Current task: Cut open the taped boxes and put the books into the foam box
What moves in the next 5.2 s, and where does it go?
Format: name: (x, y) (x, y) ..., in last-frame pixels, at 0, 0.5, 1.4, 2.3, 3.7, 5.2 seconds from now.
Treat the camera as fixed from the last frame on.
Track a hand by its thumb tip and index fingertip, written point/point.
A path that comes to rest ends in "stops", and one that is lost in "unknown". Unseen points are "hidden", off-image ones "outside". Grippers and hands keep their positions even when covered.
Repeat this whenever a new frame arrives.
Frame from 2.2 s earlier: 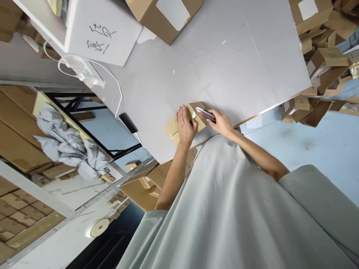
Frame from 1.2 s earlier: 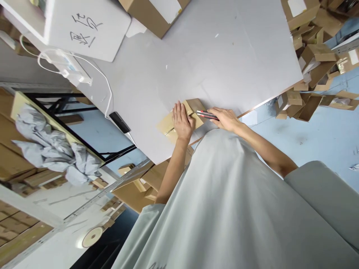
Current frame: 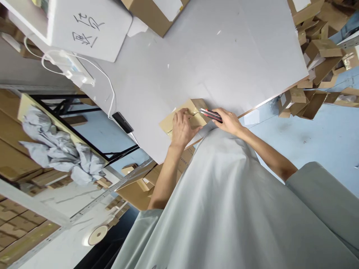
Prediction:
small taped cardboard box: (183, 119) (183, 118) (172, 118) (169, 126) (169, 128) (167, 129)
red and black utility knife: (211, 115) (211, 117) (180, 97) (198, 116) (194, 125) (207, 118)
left hand: (202, 127)/(193, 116) (203, 127)/(194, 117) (164, 133)/(170, 134) (175, 127)/(170, 108) (176, 124)/(169, 111) (173, 134)/(165, 129)
right hand: (215, 120)/(210, 112) (216, 122)/(211, 116) (170, 101)/(177, 96) (199, 122)/(195, 115) (199, 129)/(191, 121) (203, 126)/(207, 120)

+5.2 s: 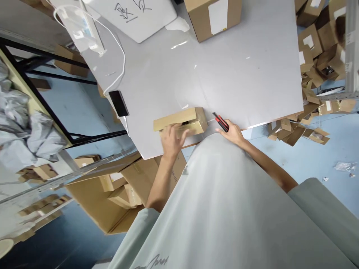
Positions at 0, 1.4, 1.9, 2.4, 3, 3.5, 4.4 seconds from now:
small taped cardboard box: (181, 123) (190, 106) (190, 114) (198, 129) (193, 119) stops
red and black utility knife: (222, 123) (217, 96) (220, 110) (215, 109) (210, 108) (184, 122) (181, 122)
left hand: (185, 130)/(178, 122) (176, 113)/(175, 107) (181, 130)/(174, 116) (179, 136)/(183, 130) (182, 126)/(178, 117) (183, 128)/(180, 117) (188, 128)/(183, 116)
right hand: (217, 129)/(220, 125) (205, 104)/(213, 99) (210, 113)/(215, 112) unknown

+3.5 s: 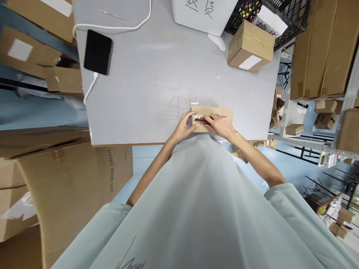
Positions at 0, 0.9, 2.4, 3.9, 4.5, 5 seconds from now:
red and black utility knife: (204, 120) (203, 119) (235, 121) (231, 129) (229, 121) (230, 120)
left hand: (199, 125)/(196, 113) (200, 126)/(198, 114) (204, 121)/(198, 108) (217, 122)/(220, 110) stops
right hand: (206, 124)/(204, 118) (205, 120)/(200, 119) (239, 123)/(230, 119) (232, 131)/(229, 125) (229, 124)/(228, 118) (230, 123)/(228, 117)

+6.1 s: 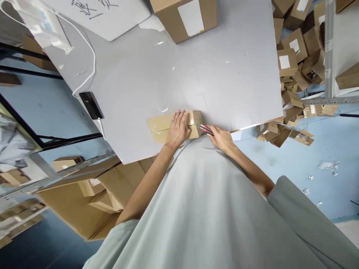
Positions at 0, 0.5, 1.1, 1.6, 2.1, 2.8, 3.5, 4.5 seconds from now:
small taped cardboard box: (174, 126) (175, 126) (176, 128) (168, 131) (175, 128) (149, 118) (149, 119) (156, 120)
red and black utility knife: (208, 130) (209, 131) (205, 131) (217, 134) (201, 133) (140, 96) (194, 122) (184, 114)
left hand: (188, 126)/(189, 115) (195, 138)/(191, 127) (194, 140)/(190, 128) (189, 140)/(189, 132) (110, 179)/(124, 174) (160, 137)/(161, 142) (177, 135)/(170, 110) (166, 117)/(161, 105)
right hand: (210, 134)/(207, 126) (209, 134)/(207, 126) (206, 134)/(203, 127) (212, 137)/(214, 132) (192, 136)/(205, 139) (144, 105)/(145, 98) (190, 127)/(191, 123) (183, 118)/(182, 109)

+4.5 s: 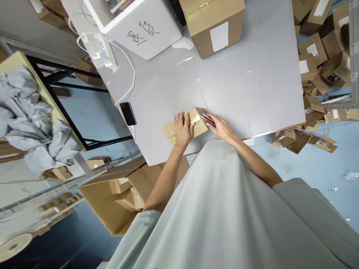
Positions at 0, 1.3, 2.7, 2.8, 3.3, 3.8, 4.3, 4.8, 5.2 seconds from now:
small taped cardboard box: (184, 126) (184, 129) (176, 136) (173, 137) (170, 145) (174, 139) (178, 130) (171, 141) (169, 140)
red and black utility knife: (209, 120) (213, 125) (222, 136) (230, 130) (240, 120) (239, 123) (238, 125) stops
left hand: (193, 122)/(188, 112) (182, 118)/(184, 113) (205, 136)/(205, 128) (202, 139)/(202, 130) (179, 149)/(181, 145) (187, 138)/(171, 129) (186, 139)/(179, 133) (187, 139)/(185, 130) (173, 142)/(168, 134)
right hand: (208, 124)/(206, 115) (215, 128)/(209, 119) (224, 137)/(223, 129) (230, 132)/(232, 124) (240, 124)/(242, 119) (205, 120)/(204, 106) (200, 97)/(205, 90) (189, 123)/(185, 119) (195, 126)/(194, 122)

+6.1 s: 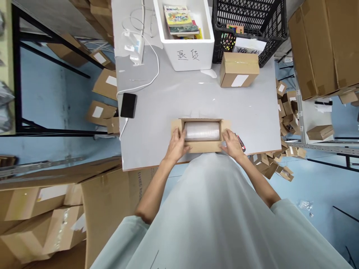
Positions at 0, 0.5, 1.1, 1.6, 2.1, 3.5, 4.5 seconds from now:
small taped cardboard box: (202, 135) (201, 140) (201, 140) (201, 140) (201, 140) (204, 137) (263, 128)
book in white wrapping: (202, 132) (203, 130) (203, 134) (204, 140) (173, 131) (162, 138) (162, 138)
left hand: (191, 144)/(185, 129) (195, 136)/(199, 125) (196, 138)/(199, 130) (194, 142)/(200, 140) (157, 145)/(162, 134) (182, 141)/(181, 138) (258, 115)/(257, 114)
right hand: (220, 144)/(221, 133) (212, 134)/(209, 124) (212, 134)/(209, 127) (213, 139)/(209, 139) (184, 128)/(168, 109) (221, 138)/(224, 141) (277, 144)/(272, 146)

